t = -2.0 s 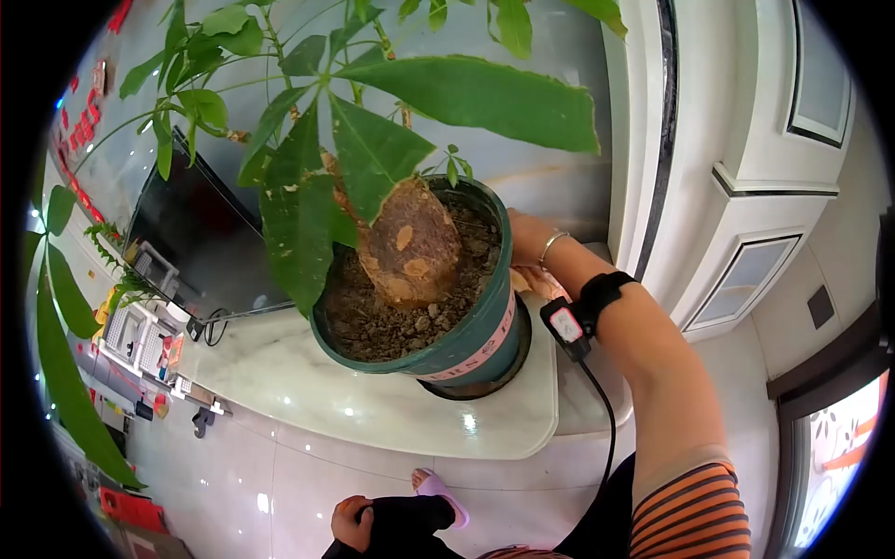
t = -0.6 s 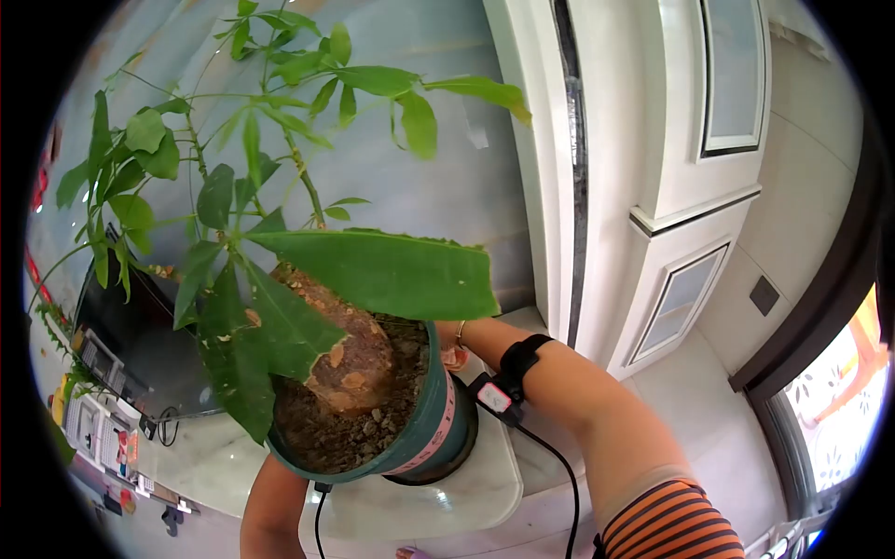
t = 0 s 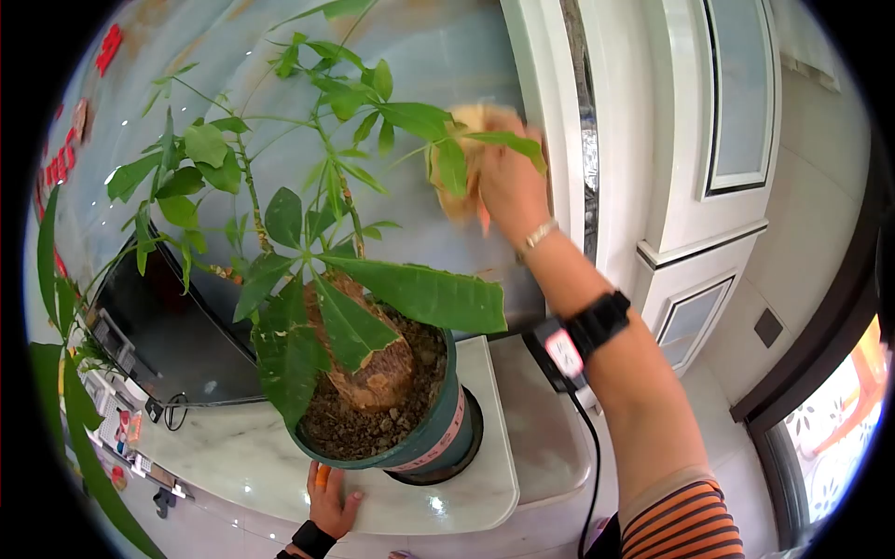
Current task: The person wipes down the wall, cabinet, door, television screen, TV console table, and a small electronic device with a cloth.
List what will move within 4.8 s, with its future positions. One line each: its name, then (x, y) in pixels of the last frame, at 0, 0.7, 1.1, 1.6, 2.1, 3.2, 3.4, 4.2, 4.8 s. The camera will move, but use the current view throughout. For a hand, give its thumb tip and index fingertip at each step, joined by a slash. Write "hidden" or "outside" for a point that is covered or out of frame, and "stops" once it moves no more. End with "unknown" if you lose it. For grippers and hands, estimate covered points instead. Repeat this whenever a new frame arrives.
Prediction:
yellow checked cloth: (473, 157) (505, 282) (461, 227) (416, 102) (405, 122) (442, 182) (413, 131) (511, 293) (492, 289)
right hand: (484, 146)/(489, 125) (505, 290)/(495, 262) (454, 263)/(441, 238) (367, 152)/(368, 125) (408, 143)/(398, 112) (419, 208)/(402, 193) (393, 163)/(384, 146) (483, 304)/(474, 291) (467, 315)/(470, 309)

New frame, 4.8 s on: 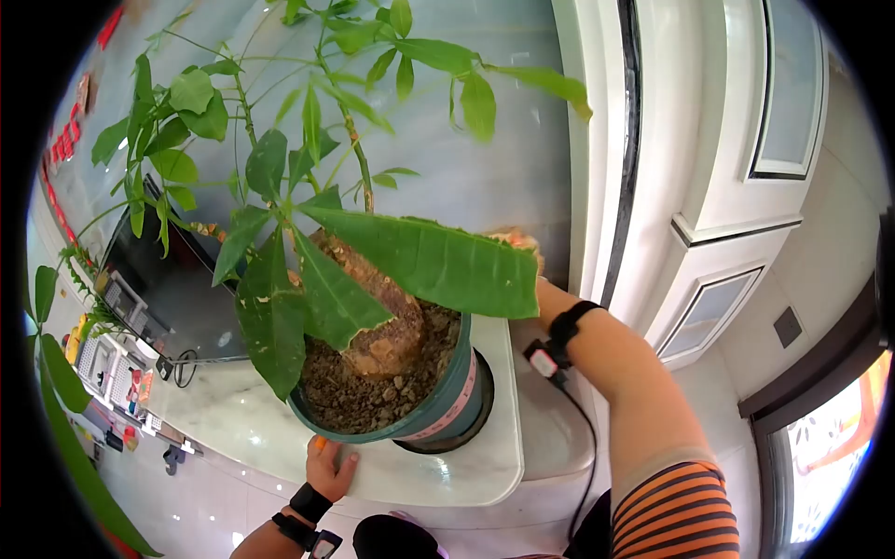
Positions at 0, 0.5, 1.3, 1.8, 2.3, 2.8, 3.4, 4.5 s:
yellow checked cloth: (515, 249) (539, 293) outside (322, 477) (357, 405) (362, 330) (336, 372) (330, 408)
left hand: (355, 458)/(346, 439) (354, 457)/(345, 437) outside/(412, 550) (357, 494)/(349, 466) (363, 394)/(367, 368) (381, 327)/(379, 306) (349, 370)/(333, 352) (341, 414)/(328, 390)
right hand: (486, 275)/(489, 268) (521, 327)/(516, 319) (463, 557)/(451, 536) (458, 497)/(452, 469) (456, 495)/(445, 480) stops

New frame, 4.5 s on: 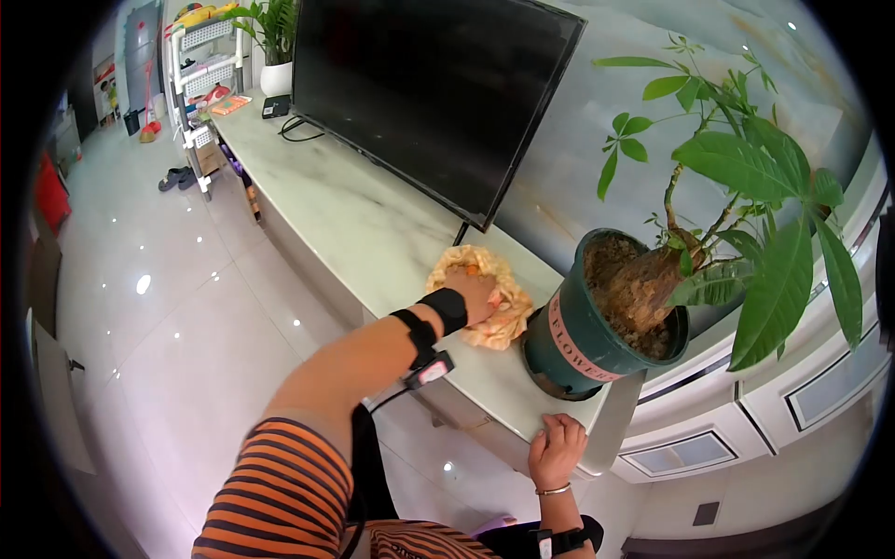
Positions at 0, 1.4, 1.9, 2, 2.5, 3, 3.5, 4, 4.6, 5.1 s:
yellow checked cloth: (480, 293) (416, 304) (453, 301) (478, 285) (501, 265) (479, 319) (360, 226) (481, 485) (476, 320) (476, 500)
left hand: (490, 307)/(488, 280) (422, 307)/(443, 295) (476, 294)/(484, 270) (504, 288)/(520, 266) (526, 265)/(510, 232) (481, 319)/(482, 295) (366, 232)/(370, 213) (451, 493)/(479, 488) (501, 331)/(505, 295) (468, 496)/(491, 497)

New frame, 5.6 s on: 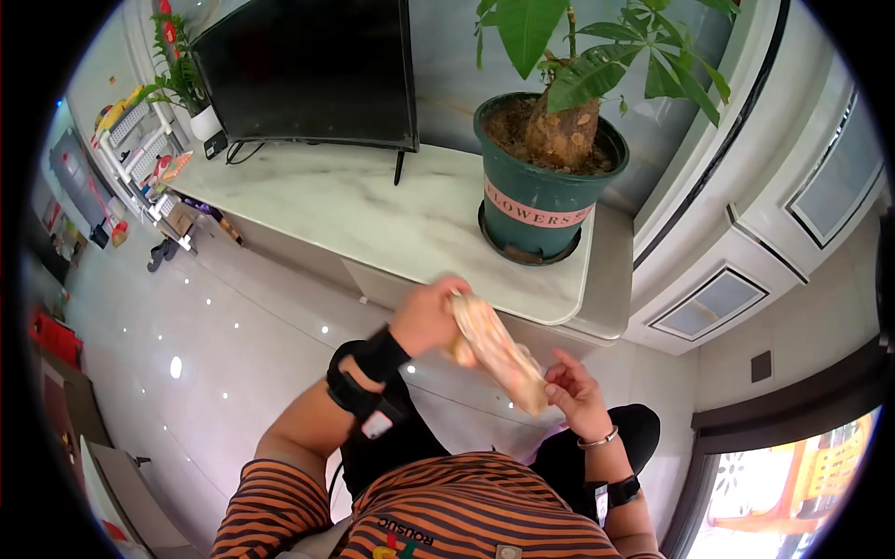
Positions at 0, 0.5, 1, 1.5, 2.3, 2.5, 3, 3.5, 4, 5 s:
yellow checked cloth: (495, 349) (420, 289) (481, 350) (440, 295) (520, 409) (475, 367) (402, 274) (454, 361) (369, 278) (483, 335)
left hand: (463, 313)/(463, 294) (446, 273)/(446, 269) (426, 247)/(424, 247) (425, 245)/(422, 238) (523, 399)/(542, 364) (472, 377)/(490, 319) (391, 308)/(386, 293) (430, 344)/(447, 340) (371, 267)/(367, 266) (456, 316)/(464, 314)
right hand: (545, 389)/(551, 352) (544, 386)/(543, 368) (554, 388)/(551, 375) (552, 397)/(552, 384) (518, 407)/(514, 386) (481, 379)/(487, 349) (409, 273)/(403, 241) (478, 347)/(478, 320) (545, 315)/(546, 295) (537, 320)/(536, 299)

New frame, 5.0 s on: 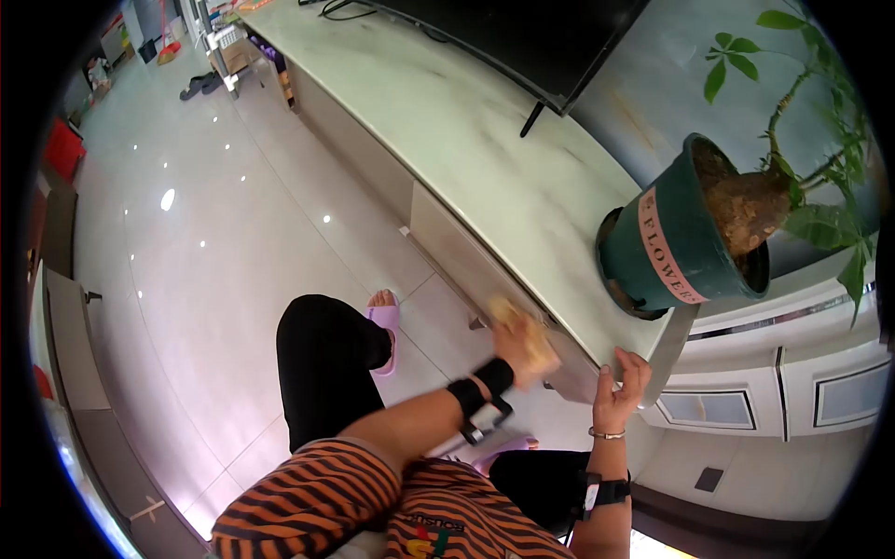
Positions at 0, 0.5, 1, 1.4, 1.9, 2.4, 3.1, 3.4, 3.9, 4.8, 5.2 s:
yellow checked cloth: (523, 338) (396, 213) (431, 266) (483, 341) (416, 256) (496, 410) (498, 409) (507, 351) (545, 405) (619, 410) (604, 407)
left hand: (506, 306)/(513, 306) (370, 197)/(386, 194) (425, 250)/(423, 258) (469, 309)/(465, 312) (427, 247)/(409, 232) (499, 384)/(502, 370) (517, 387)/(507, 377) (480, 350)/(481, 325) (455, 324)/(456, 304) (584, 288)/(586, 277) (564, 256)/(560, 241)
right hand: (607, 371)/(618, 352) (606, 370)/(616, 351) (601, 367)/(614, 352) (602, 371)/(614, 352) (595, 363)/(613, 349) (596, 368)/(612, 350) (508, 404)/(501, 390) (529, 349)/(519, 342) (557, 395)/(553, 384) (592, 409)/(624, 388) (566, 406)/(590, 377)

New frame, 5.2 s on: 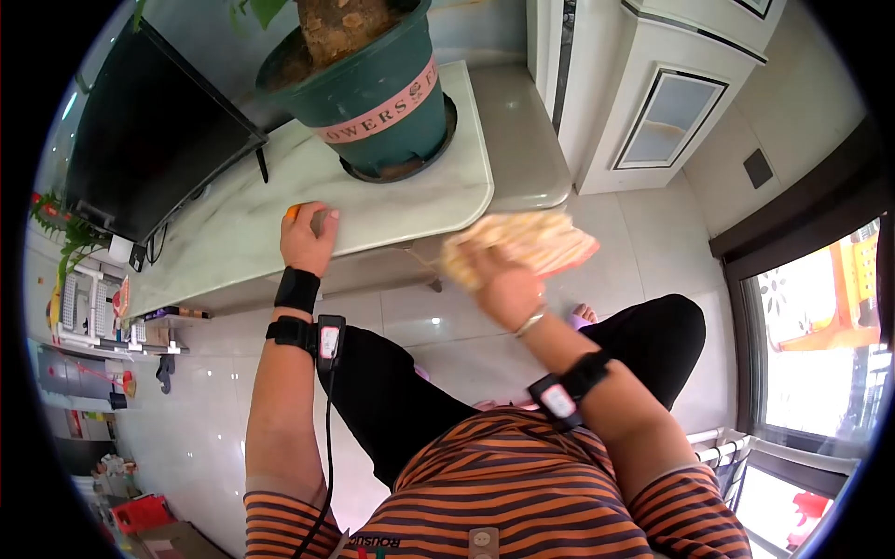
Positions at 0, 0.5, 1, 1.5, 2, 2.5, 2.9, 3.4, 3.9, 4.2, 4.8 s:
yellow checked cloth: (517, 246) (556, 266) (536, 260) (659, 167) (594, 130) (556, 175) (557, 204) (573, 131) (552, 194) (580, 125) (546, 204)
left hand: (331, 213)/(322, 208) (330, 212)/(322, 207) (322, 216)/(320, 207) (448, 220)/(455, 196) (479, 211)/(489, 183) (478, 214)/(485, 185) (475, 216)/(484, 187) (483, 216)/(483, 183) (493, 210)/(490, 178) (496, 205)/(496, 175) (488, 214)/(486, 181)
right hand: (485, 283)/(465, 244) (544, 255)/(537, 256) (552, 238)/(544, 242) (677, 142)/(648, 155) (615, 122)/(589, 118) (554, 179)/(550, 177) (550, 187)/(549, 190) (559, 134)/(570, 126) (553, 178)/(549, 185) (584, 118)/(575, 122) (552, 187)/(542, 190)

